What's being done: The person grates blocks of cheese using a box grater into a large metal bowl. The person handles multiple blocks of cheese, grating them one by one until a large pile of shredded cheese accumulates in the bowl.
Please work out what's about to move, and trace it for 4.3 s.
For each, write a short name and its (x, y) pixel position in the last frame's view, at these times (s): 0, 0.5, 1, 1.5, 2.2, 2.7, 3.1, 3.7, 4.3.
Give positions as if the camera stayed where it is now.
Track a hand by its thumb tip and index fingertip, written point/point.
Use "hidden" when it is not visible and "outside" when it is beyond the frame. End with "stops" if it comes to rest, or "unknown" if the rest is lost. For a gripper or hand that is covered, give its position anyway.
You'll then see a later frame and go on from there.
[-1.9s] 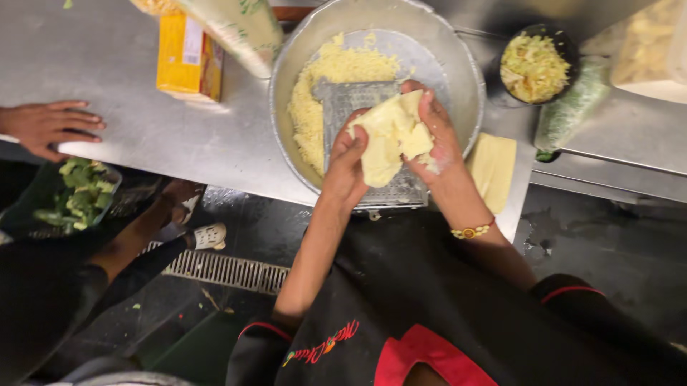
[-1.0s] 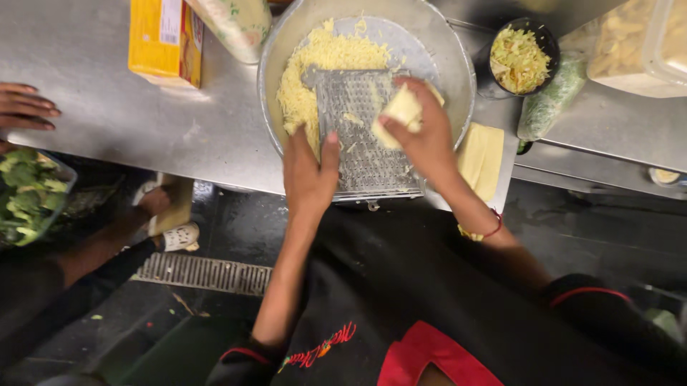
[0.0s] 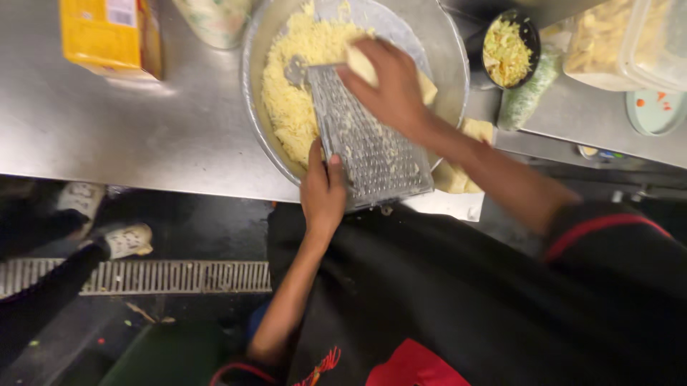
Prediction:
metal grater: (370, 134) (373, 141) (361, 142) (361, 142) (369, 141) (361, 143) (361, 145) (365, 146) (360, 136)
soft lump of cheese: (362, 64) (347, 56) (376, 156) (342, 35) (359, 96) (371, 142) (331, 49) hidden hidden
left hand: (334, 155)/(316, 136) (339, 165)/(329, 156) (330, 156)/(328, 152) (319, 154)/(310, 145) (329, 158)/(322, 147) (321, 158)/(315, 149) (318, 159)/(316, 152) (327, 160)/(325, 157) (302, 149)/(328, 142)
right hand: (343, 73)/(350, 48) (338, 63)/(346, 51) (360, 156)/(360, 121) (328, 34)/(338, 24) (311, 30)/(325, 47) (350, 142)/(350, 108) (320, 42)/(329, 50) (334, 114)/(322, 86) (330, 139)/(322, 109)

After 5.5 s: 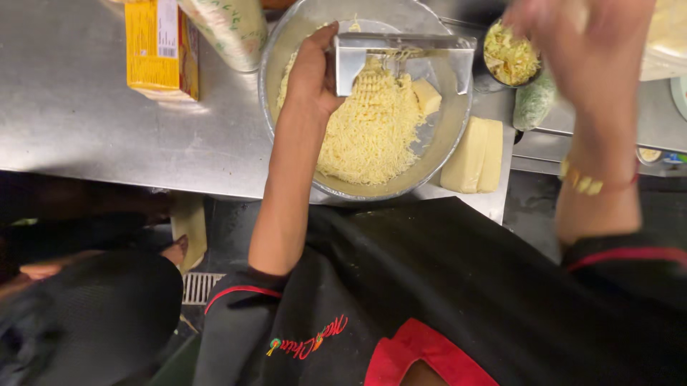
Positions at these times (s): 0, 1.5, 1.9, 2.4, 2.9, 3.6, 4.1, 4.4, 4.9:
metal grater: (401, 56) (441, 33) (415, 28) (387, 50) (353, 97) (368, 127) (371, 129) (367, 134) (362, 129)
left hand: (334, 26)/(346, 35) outside (331, 10)/outside (309, 47)/(325, 32) (323, 122)/(325, 107) (336, 148)/(339, 155) (341, 150)/(345, 155) (334, 157)/(340, 162) (332, 158)/(339, 160)
right hand: (545, 28)/(533, 22) (366, 88)/(364, 59) (403, 73)/(406, 43) (429, 102)/(423, 87) (409, 88)/(407, 79) (300, 52)/(320, 64) (377, 104)/(374, 70) (353, 46)/(370, 66) (355, 158)/(344, 130)

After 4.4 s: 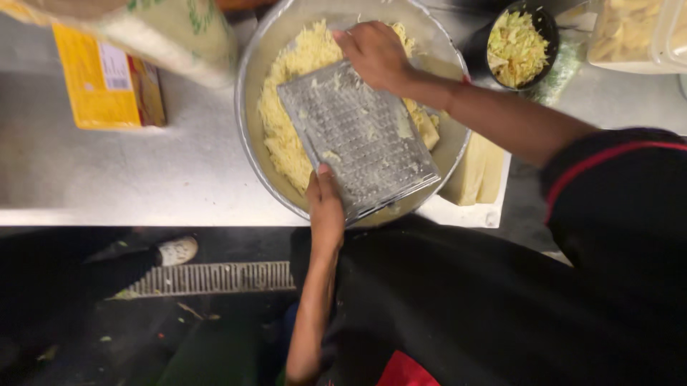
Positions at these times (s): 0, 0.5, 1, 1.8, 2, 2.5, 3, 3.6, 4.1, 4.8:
metal grater: (357, 137) (352, 130) (361, 137) (366, 134) (365, 135) (367, 139) (363, 136) (356, 133) (343, 126) (354, 115)
left hand: (324, 168)/(330, 167) (321, 168)/(328, 163) (321, 157)/(333, 156) (325, 158)/(334, 163) (319, 152)/(332, 158) (330, 161)/(341, 166) (318, 158)/(333, 157) (310, 152)/(322, 149) (294, 144)/(311, 138) (315, 142)/(336, 137)
right hand: (337, 34)/(357, 54) (347, 171)/(333, 142) (282, 47)/(314, 53) (281, 55)/(303, 58) (283, 27)/(315, 40) (322, 65)/(334, 64) (318, 123)/(317, 87) (274, 33)/(275, 19) (412, 154)/(409, 126) (369, 185)/(354, 159)

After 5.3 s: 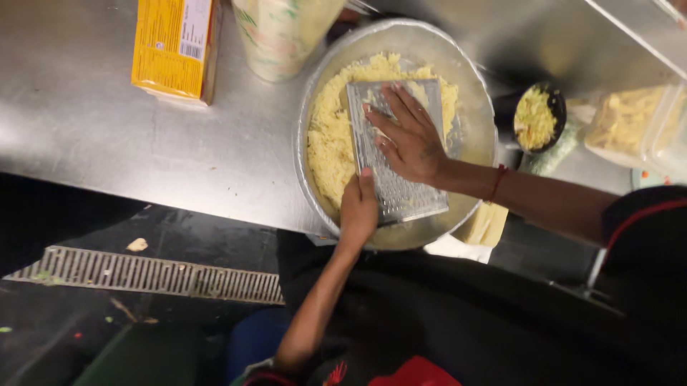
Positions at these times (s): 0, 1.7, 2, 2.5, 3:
metal grater: (397, 150) (401, 163) (391, 155) (403, 169) (402, 167)
left hand: (366, 169)/(370, 176) (365, 180)/(371, 183) (358, 171)/(372, 172) (373, 186)/(378, 191) (362, 181)/(373, 183)
right hand: (379, 139)/(369, 111) (332, 57)/(339, 53) (399, 168)/(396, 142) (379, 124)/(375, 107) (342, 89)/(328, 71)

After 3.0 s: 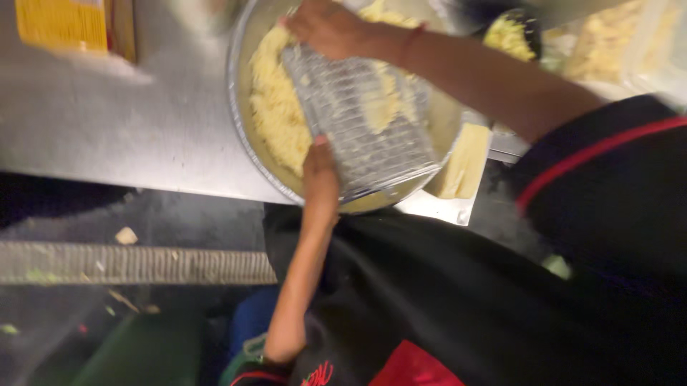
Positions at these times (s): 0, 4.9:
metal grater: (363, 120) (342, 116)
left hand: (319, 138)/(336, 142) (293, 128)/(310, 132)

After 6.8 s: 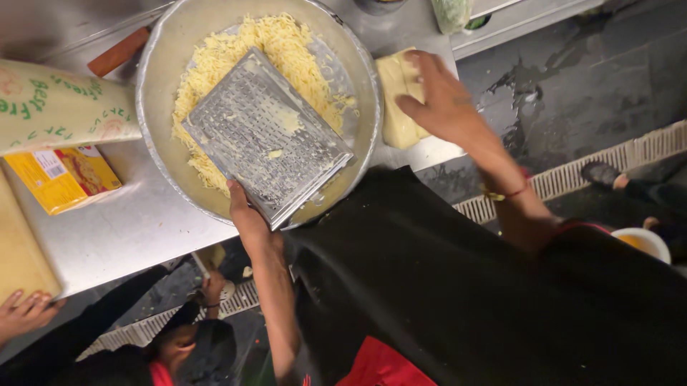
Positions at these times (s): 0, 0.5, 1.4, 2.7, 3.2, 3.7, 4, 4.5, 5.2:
metal grater: (267, 137) (264, 138) (264, 137) (294, 149) (303, 136) (292, 112) (286, 113) (229, 131) (229, 131)
large cheese block: (401, 99) (405, 99) (402, 97) (284, 130) (265, 84) (247, 39) (295, 21) (284, 99) (300, 124)
left hand: (230, 184)/(245, 167) (229, 189)/(241, 173) (235, 191)/(243, 174) (276, 163)/(289, 157) (279, 162)/(289, 157) (275, 153)/(282, 142) (268, 154)/(268, 147) (262, 118)/(280, 83) (293, 115)/(258, 88)
right hand: (393, 101)/(402, 56) (421, 125)/(424, 77) (395, 125)/(413, 52) (292, 135)/(268, 82) unknown

